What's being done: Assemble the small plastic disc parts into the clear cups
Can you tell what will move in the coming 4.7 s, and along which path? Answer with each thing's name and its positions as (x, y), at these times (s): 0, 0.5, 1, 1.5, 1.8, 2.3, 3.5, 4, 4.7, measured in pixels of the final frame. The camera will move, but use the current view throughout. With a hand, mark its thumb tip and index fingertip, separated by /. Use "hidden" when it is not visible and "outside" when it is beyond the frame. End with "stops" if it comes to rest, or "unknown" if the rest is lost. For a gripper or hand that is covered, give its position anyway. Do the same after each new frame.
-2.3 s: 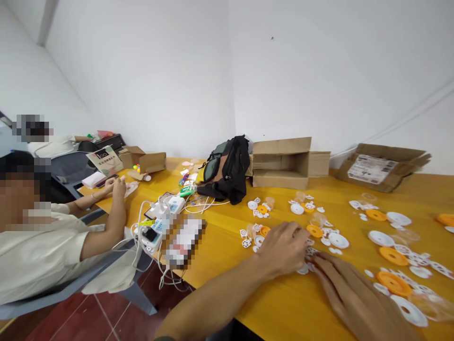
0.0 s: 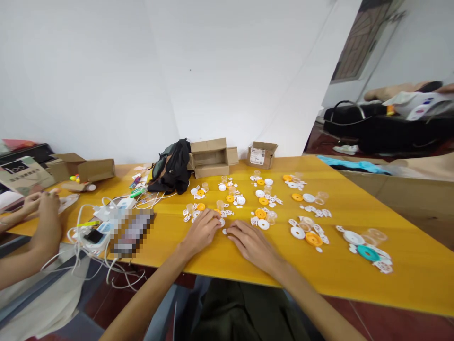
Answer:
white plastic disc: (221, 222) (220, 220) (220, 223) (219, 224) (221, 228) (222, 232) (222, 233) (221, 231) (222, 229)
left hand: (219, 224)/(222, 229) (216, 224)/(221, 226) (215, 228)/(221, 230) (217, 229)/(221, 227) (220, 232)/(223, 227) (221, 236)/(225, 232) (214, 229)/(217, 223) (221, 238)/(222, 229) (218, 217)/(227, 220)
right hand: (231, 235)/(224, 237) (233, 237)/(222, 236) (231, 238)/(225, 238) (232, 238)/(227, 238) (232, 238)/(227, 239) (233, 238)/(226, 237) (241, 218)/(232, 221) (235, 217)/(228, 217) (231, 216)/(223, 217)

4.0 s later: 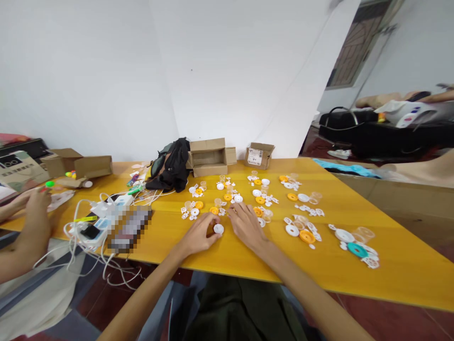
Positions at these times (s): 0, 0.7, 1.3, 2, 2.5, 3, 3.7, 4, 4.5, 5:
white plastic disc: (219, 228) (219, 226) (219, 226) (219, 226) (219, 226) (219, 224) (222, 216) stops
left hand: (218, 235)/(219, 226) (215, 215)/(224, 217) (216, 214)/(223, 215) (214, 213)/(217, 216) (214, 220)/(217, 224) (219, 228)/(219, 224) (221, 220)/(223, 213) stops

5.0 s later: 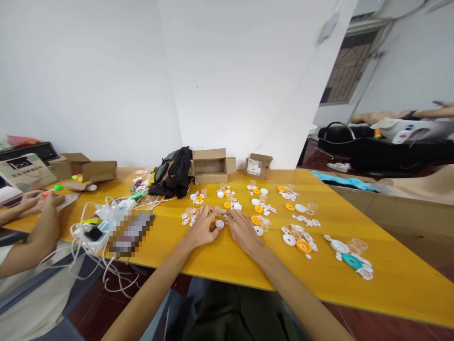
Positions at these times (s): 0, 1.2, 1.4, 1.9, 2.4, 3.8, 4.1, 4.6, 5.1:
left hand: (219, 227)/(222, 220) (221, 228)/(225, 221) (221, 228)/(225, 223) (220, 228)/(224, 220) (212, 219)/(214, 219) (216, 222)/(223, 216) stops
right hand: (228, 221)/(221, 222) (227, 223)/(219, 225) (228, 223)/(219, 224) (231, 224)/(219, 224) (239, 221)/(225, 217) (224, 218)/(216, 221) stops

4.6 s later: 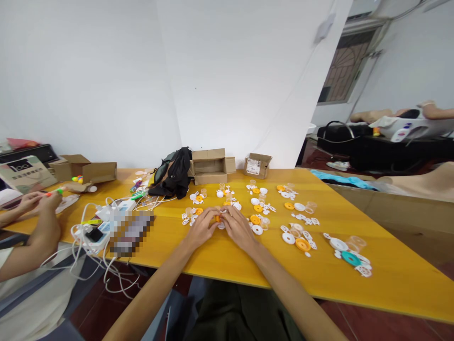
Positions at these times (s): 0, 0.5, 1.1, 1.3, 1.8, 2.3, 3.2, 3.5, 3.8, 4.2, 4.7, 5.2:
left hand: (217, 222)/(223, 216) (217, 221)/(223, 220) (213, 218)/(216, 218) (212, 218)/(213, 220) (222, 228)/(223, 224) (222, 227)/(224, 224) (222, 226)/(224, 228) stops
right hand: (225, 218)/(215, 218) (224, 218)/(214, 217) (230, 214)/(225, 216) (230, 214)/(225, 215) (227, 218)/(223, 221) (224, 221)/(220, 224) stops

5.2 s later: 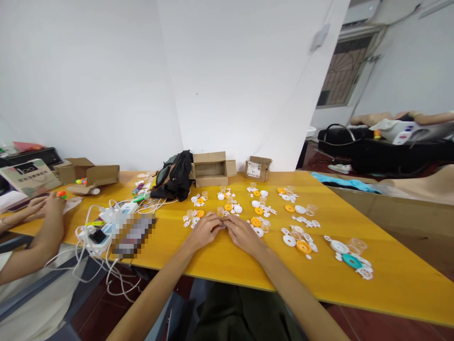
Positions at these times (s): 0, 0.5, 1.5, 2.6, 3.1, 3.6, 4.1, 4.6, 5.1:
left hand: (221, 227)/(226, 231) (213, 226)/(219, 219) (222, 225)/(225, 221) stops

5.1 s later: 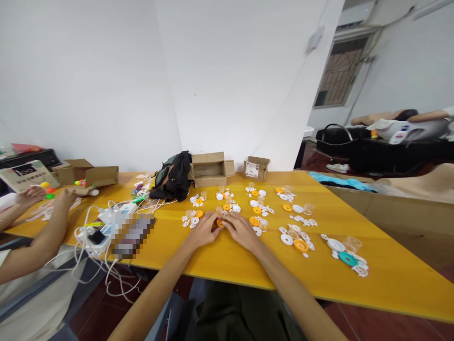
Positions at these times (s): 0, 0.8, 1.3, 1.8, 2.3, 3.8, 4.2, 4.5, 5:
left hand: (220, 227)/(223, 223) (220, 228)/(223, 224) (220, 227)/(223, 224) (221, 227)/(223, 225) (221, 228)/(223, 224) (217, 211)/(221, 207) (222, 213)/(227, 215) (223, 211)/(226, 215) (227, 206)/(226, 208)
right hand: (222, 221)/(216, 221) (224, 221)/(218, 224) (224, 220)/(219, 223) (225, 220)/(220, 225) (226, 220)/(222, 224) (229, 218)/(226, 217) (231, 219)/(225, 218) (233, 215)/(226, 215) (230, 205)/(225, 206)

